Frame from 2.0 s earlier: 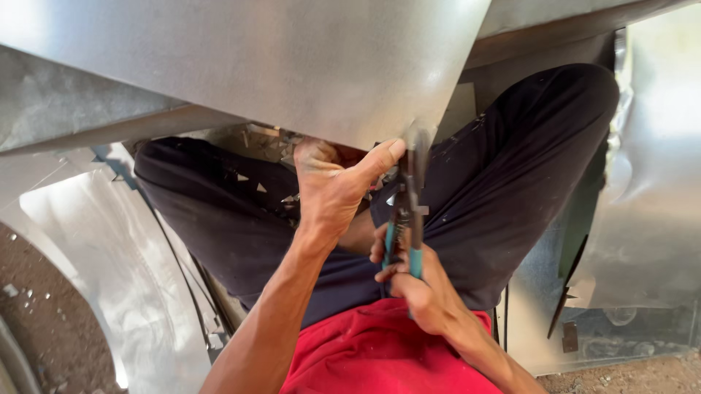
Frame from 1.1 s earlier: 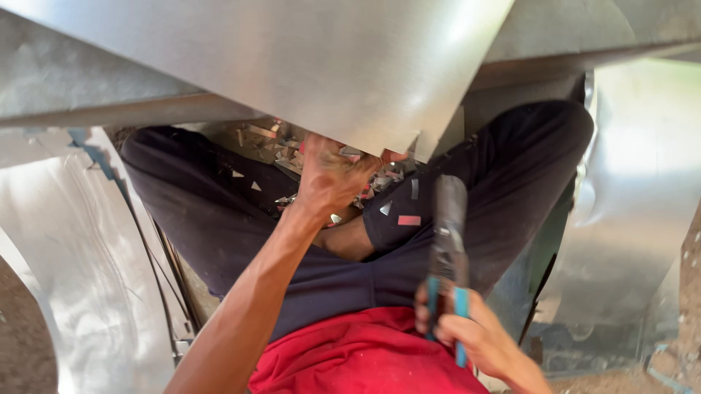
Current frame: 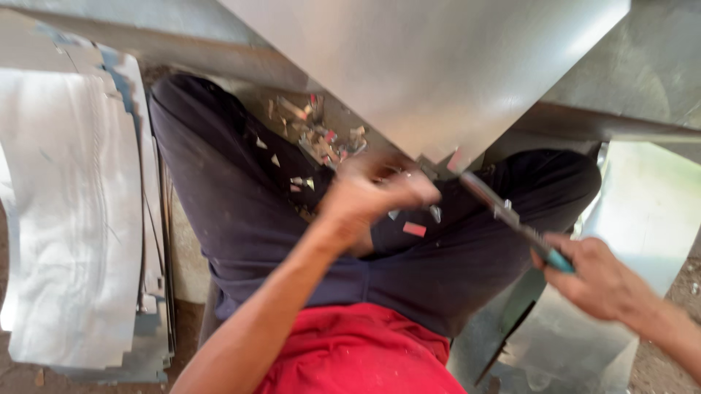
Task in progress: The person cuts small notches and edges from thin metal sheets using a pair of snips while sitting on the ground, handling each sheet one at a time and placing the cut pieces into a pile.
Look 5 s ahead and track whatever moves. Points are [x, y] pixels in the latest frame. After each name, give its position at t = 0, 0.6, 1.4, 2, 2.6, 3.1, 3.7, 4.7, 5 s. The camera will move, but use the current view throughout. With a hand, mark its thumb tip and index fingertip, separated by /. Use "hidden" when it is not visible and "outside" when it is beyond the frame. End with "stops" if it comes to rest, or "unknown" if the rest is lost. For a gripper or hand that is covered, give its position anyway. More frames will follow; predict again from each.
teal-handled snips: [515, 222] [491, 244] [362, 181] [398, 202] [416, 207] [424, 199] [435, 220] [451, 223] [455, 215]
thin curved metal sheet: [438, 55] outside [344, 21] [336, 34] [338, 59] [336, 27] [332, 25] [409, 24] [416, 41]
left hand: [425, 178]/[423, 147] [454, 167]/[479, 126] [286, 131]/[288, 121] [271, 89]/[286, 145] [405, 124]/[411, 115] [392, 124]/[397, 124] [412, 136]/[393, 124] [430, 138]/[438, 135] [475, 144]/[479, 140]
right hand: [543, 272]/[547, 267] [493, 290]/[491, 280] [361, 246]/[357, 230] [404, 257]/[402, 245] [386, 261]/[387, 208] [402, 246]/[402, 239] [422, 276]/[420, 276] [422, 276]/[412, 251] [419, 263]/[413, 243]

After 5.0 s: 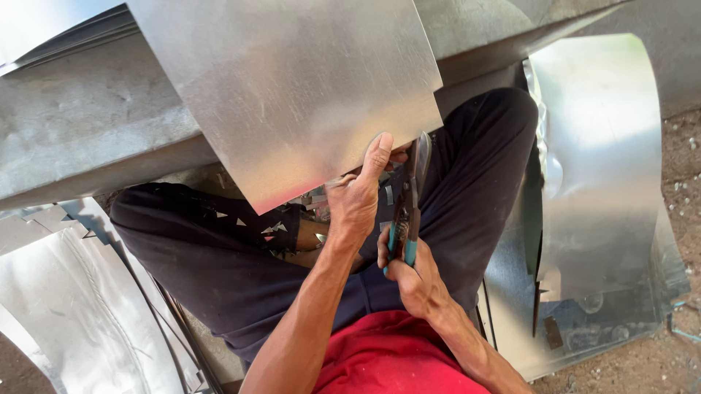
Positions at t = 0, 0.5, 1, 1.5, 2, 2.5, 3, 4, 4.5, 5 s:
teal-handled snips: [407, 208] [405, 206] [382, 222] [320, 191] [332, 187] [455, 193] [364, 224] [412, 191] [426, 175] [296, 213]
thin curved metal sheet: [290, 82] [290, 94] [176, 112] [160, 109] [174, 106] [259, 58] [274, 46] outside outside outside
left hand: [387, 142]/[392, 135] [389, 143]/[392, 133] [214, 189]/[202, 173] [221, 205]/[196, 174] [246, 207]/[224, 170] [318, 177]/[323, 175] [212, 176]/[209, 164] [243, 27]/[240, 76] outside/[231, 35] outside
right hand: [395, 265]/[383, 250] [389, 261]/[380, 250] [416, 276]/[388, 244] [362, 238]/[344, 215] [361, 224]/[370, 217] [485, 259]/[468, 238] [394, 276]/[377, 262] [430, 247]/[417, 242] [443, 230]/[421, 218] [345, 269]/[328, 260]

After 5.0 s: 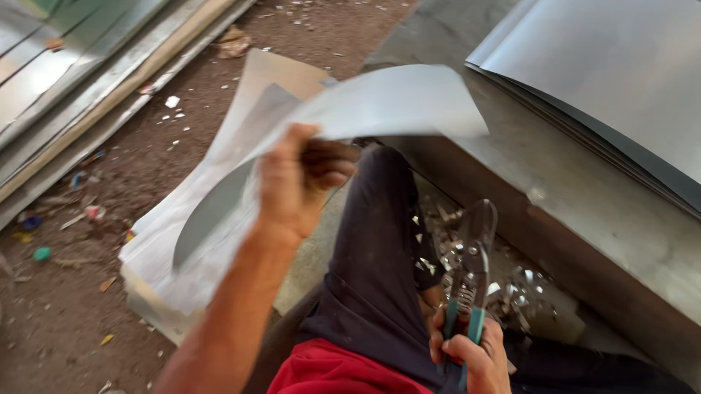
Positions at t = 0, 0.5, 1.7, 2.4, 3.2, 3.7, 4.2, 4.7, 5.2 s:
teal-handled snips: [471, 279] [415, 284] [489, 337] [504, 332] [509, 331] [504, 357] [506, 356] [504, 346] [512, 340]
thin curved metal sheet: [312, 126] [264, 162] [264, 176] stops
thin curved metal sheet: [613, 71] [613, 71] [682, 97] [610, 219] [589, 231] [504, 213] [502, 230] [489, 227] [494, 217]
left hand: [313, 132]/[332, 140] [272, 144]/[255, 138] [537, 68]/[518, 61] [482, 249]/[488, 220] [487, 217]/[478, 236] [517, 272]/[520, 291] [535, 285]/[537, 288] [523, 285]/[525, 284] [511, 271]/[505, 275]
right hand: [456, 346]/[441, 324] [407, 344]/[393, 329] [468, 390]/[461, 370] [477, 387]/[471, 355] [487, 378]/[487, 379] outside/[462, 359] [460, 387]/[470, 345] [461, 371]/[459, 358] [477, 362]/[479, 354]

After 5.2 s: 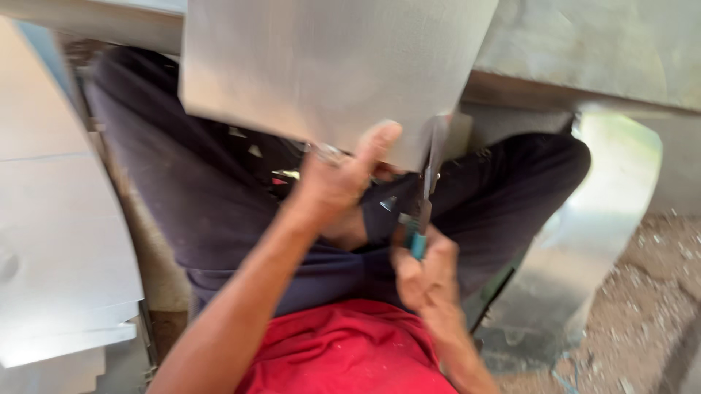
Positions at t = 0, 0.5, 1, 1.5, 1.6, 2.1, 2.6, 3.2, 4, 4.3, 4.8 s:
teal-handled snips: [425, 197] [415, 193] [381, 166] [358, 149] [355, 147] [376, 144] [409, 188] [408, 184] [424, 235] [423, 229] [442, 243]
thin curved metal sheet: [334, 66] outside outside outside outside outside [373, 5] [382, 7] outside outside [383, 0]
left hand: [385, 133]/[384, 137] [293, 120]/[286, 94] [232, 116]/[224, 68] [231, 116]/[215, 69] [231, 115]/[215, 68] [234, 110]/[239, 85] [335, 126]/[333, 124] [344, 130]/[341, 130] [297, 118]/[290, 90] [254, 139]/[268, 96] [375, 148]/[366, 164]
right hand: [403, 244]/[402, 230] [421, 256]/[413, 250] [397, 243]/[377, 207] [376, 230]/[366, 194] [375, 227]/[361, 192] [398, 203]/[403, 202] [398, 264]/[393, 228] [400, 250]/[400, 245] [426, 293]/[417, 283] [418, 281]/[409, 269] [415, 298]/[406, 270]

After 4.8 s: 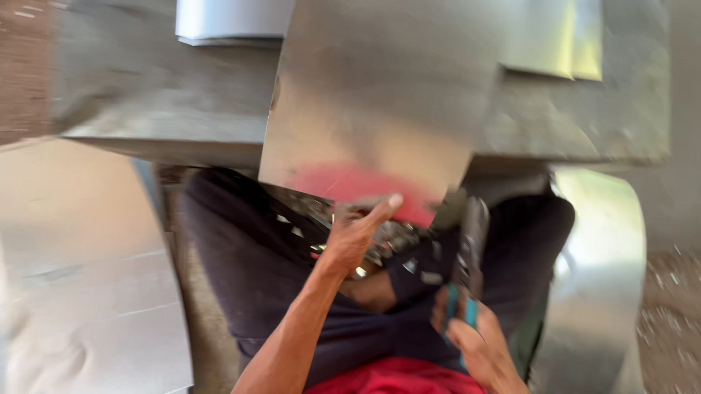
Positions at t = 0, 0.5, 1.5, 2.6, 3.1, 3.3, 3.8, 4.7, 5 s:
teal-handled snips: [467, 274] [446, 264] [441, 258] [356, 243] [350, 239] [352, 235] [422, 284] [392, 252] [372, 212]
thin curved metal sheet: [383, 98] [391, 135] [395, 145] [415, 117] [424, 126] [429, 125] [479, 89] [355, 52] [309, 63]
left hand: [394, 198]/[389, 212] [433, 199]/[441, 205] [446, 192]/[443, 186] [315, 203]/[308, 192] [317, 201]/[300, 194] [319, 204]/[293, 199] [420, 55]/[406, 87] [263, 180]/[260, 175] [273, 203]/[272, 191]
right hand: [453, 328]/[440, 304] [429, 318]/[418, 284] [425, 307]/[416, 297] [370, 300]/[358, 282] [368, 290]/[357, 270] [369, 282]/[365, 276] [429, 334]/[425, 331] [419, 291]/[407, 279] [403, 256]/[393, 239]

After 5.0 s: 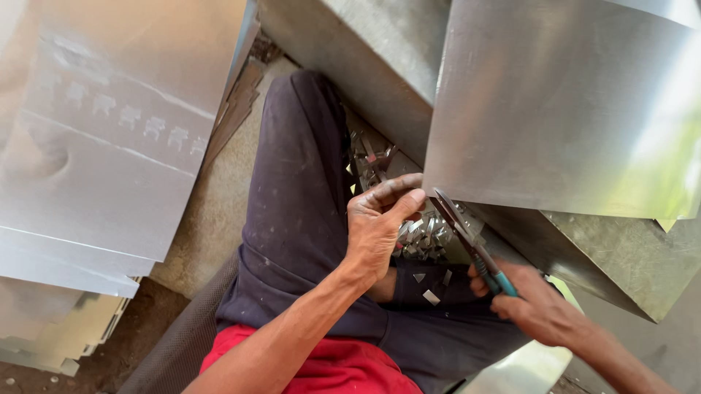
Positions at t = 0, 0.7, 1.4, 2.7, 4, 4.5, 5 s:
teal-handled snips: [474, 246] [489, 266] [484, 322] [483, 300] [475, 312] [479, 277] [467, 265]
thin curved metal sheet: [570, 109] [560, 107] [614, 174] [621, 221] [574, 174] [556, 174] [545, 184]
left hand: [420, 196]/[420, 182] [448, 139]/[433, 157] [480, 190]/[477, 194] [584, 192]/[546, 216] [570, 235]/[562, 228] [492, 231]/[486, 176] [489, 233]/[487, 176]
right hand: [492, 304]/[475, 278] [533, 316]/[533, 311] [480, 372]/[469, 362] [483, 353]/[468, 327] [465, 364]/[448, 331] [492, 336]/[462, 290] [477, 319]/[452, 278]

